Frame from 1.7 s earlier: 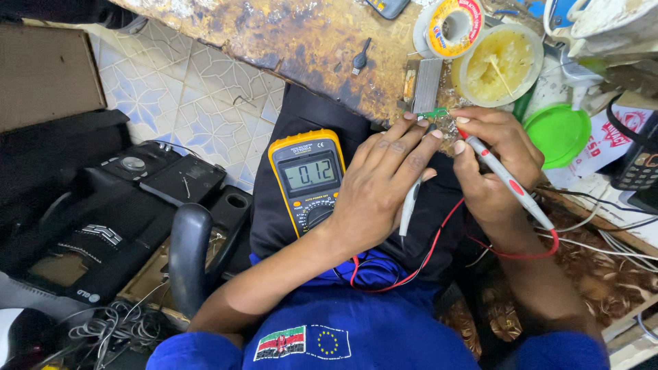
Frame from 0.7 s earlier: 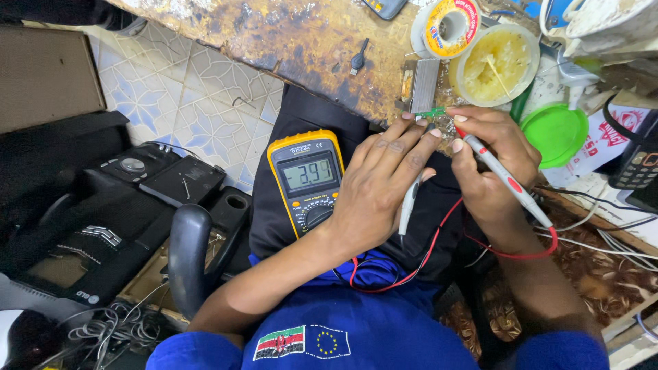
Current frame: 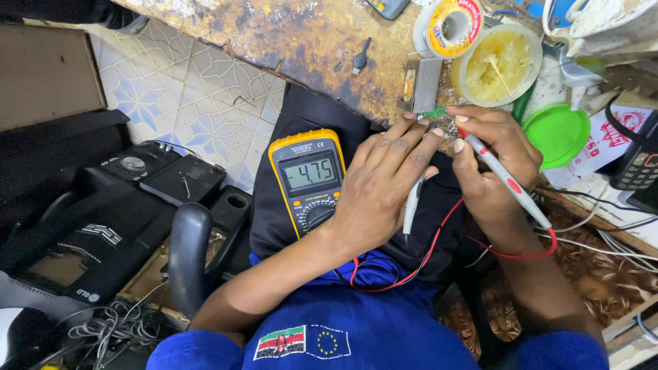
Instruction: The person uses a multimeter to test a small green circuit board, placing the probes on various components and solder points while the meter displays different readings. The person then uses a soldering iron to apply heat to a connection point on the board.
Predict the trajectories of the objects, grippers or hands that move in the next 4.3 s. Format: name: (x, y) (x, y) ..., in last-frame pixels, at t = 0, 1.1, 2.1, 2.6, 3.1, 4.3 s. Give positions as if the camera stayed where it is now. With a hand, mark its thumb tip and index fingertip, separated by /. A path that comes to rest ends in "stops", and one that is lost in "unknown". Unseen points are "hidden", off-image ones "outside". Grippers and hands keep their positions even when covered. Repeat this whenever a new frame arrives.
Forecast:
small green circuit board: (435, 113) (415, 172) (429, 189) (435, 197) (397, 237) (300, 184)
grey test probe with red lead: (502, 174) (362, 327) (322, 285) stops
grey test probe with black lead: (412, 203) (314, 322) (301, 270) stops
black charging cable: hidden (415, 202) (429, 211) (436, 215) (409, 248) hidden
left hand: (433, 171)/(439, 133) (312, 321)/(322, 305) (408, 160)/(419, 137) (426, 197)/(406, 200) (389, 242)/(372, 246) (302, 188)/(316, 172)
right hand: (461, 134)/(458, 126) outside/(313, 364) (404, 169)/(415, 160) (425, 200)/(430, 185) (403, 218)/(405, 202) (337, 85)/(333, 68)

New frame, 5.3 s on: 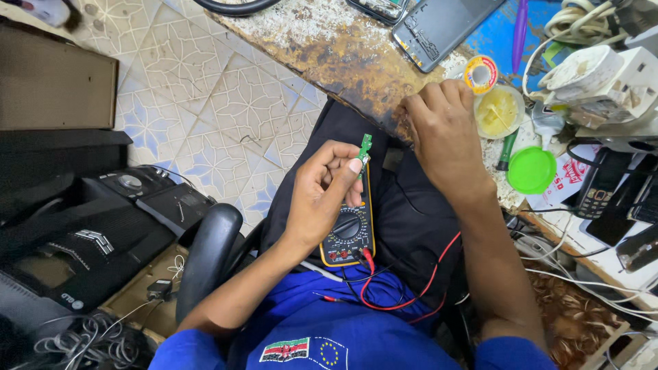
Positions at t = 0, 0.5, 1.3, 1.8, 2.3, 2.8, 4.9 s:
small green circuit board: (364, 148) (363, 151) (371, 161) (384, 164) (391, 171) (409, 169) (447, 174)
small black USB plug stub: hidden (388, 155) (379, 175) (388, 180) (392, 186) (411, 180) hidden
left hand: (356, 165)/(363, 158) (357, 167)/(364, 159) (363, 176)/(369, 174) (377, 179)/(381, 177) (385, 184)/(388, 185) (393, 185)/(400, 167) (439, 178)/(432, 189)
right hand: (406, 114)/(408, 110) (395, 144)/(391, 135) (385, 174)/(379, 177) (401, 174)/(397, 197) (407, 180)/(396, 200) (428, 179)/(414, 194) (579, 289)/(597, 286)

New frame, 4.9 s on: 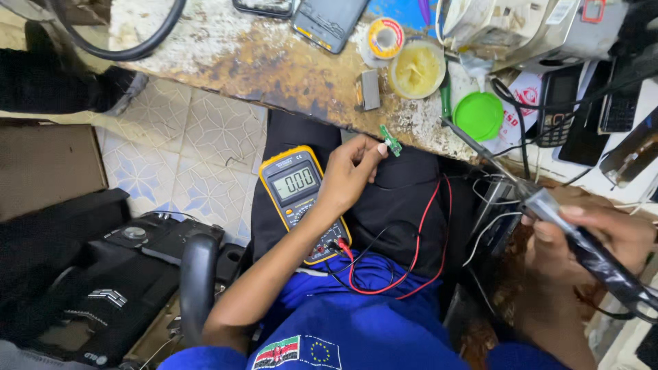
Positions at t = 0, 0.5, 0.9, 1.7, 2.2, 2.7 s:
soldering iron with black taped handle: (560, 221) (508, 180) (494, 188) (491, 173) stops
right hand: (547, 217)/(568, 208) (512, 179)/(522, 169) (489, 186)/(493, 185) (488, 175)/(506, 164) stops

